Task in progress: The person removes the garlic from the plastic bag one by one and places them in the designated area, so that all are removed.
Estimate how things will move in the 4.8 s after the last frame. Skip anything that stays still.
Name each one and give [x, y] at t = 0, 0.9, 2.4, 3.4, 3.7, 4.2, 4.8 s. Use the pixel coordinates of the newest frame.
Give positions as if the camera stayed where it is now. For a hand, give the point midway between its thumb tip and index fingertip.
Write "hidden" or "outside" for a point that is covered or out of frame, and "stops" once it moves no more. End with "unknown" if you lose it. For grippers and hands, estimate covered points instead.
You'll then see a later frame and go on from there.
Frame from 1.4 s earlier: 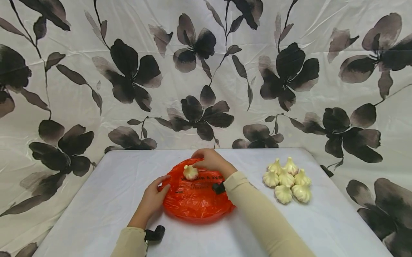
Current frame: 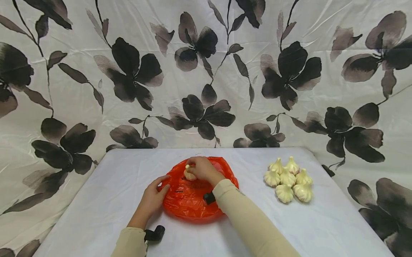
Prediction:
white garlic bulb: [190, 173] [194, 168] [228, 166] [247, 171] [249, 175] [254, 179] [259, 180]
right hand: [181, 167] [186, 162] [222, 158] [241, 162] [243, 167] [247, 171] [253, 171]

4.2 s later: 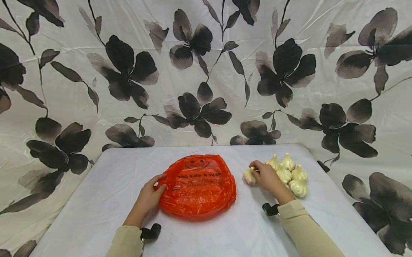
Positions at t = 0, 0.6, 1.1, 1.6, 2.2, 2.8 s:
white garlic bulb: [250, 176] [256, 177] [260, 176] [266, 176] [273, 176] [273, 176]
white garlic bulb: [299, 175] [299, 175] [305, 173] [310, 174] [318, 175] [318, 175]
white garlic bulb: [284, 175] [286, 174] [290, 173] [294, 172] [301, 173] [302, 173]
right hand: [244, 168] [249, 168] [254, 167] [259, 167] [266, 167] [266, 166]

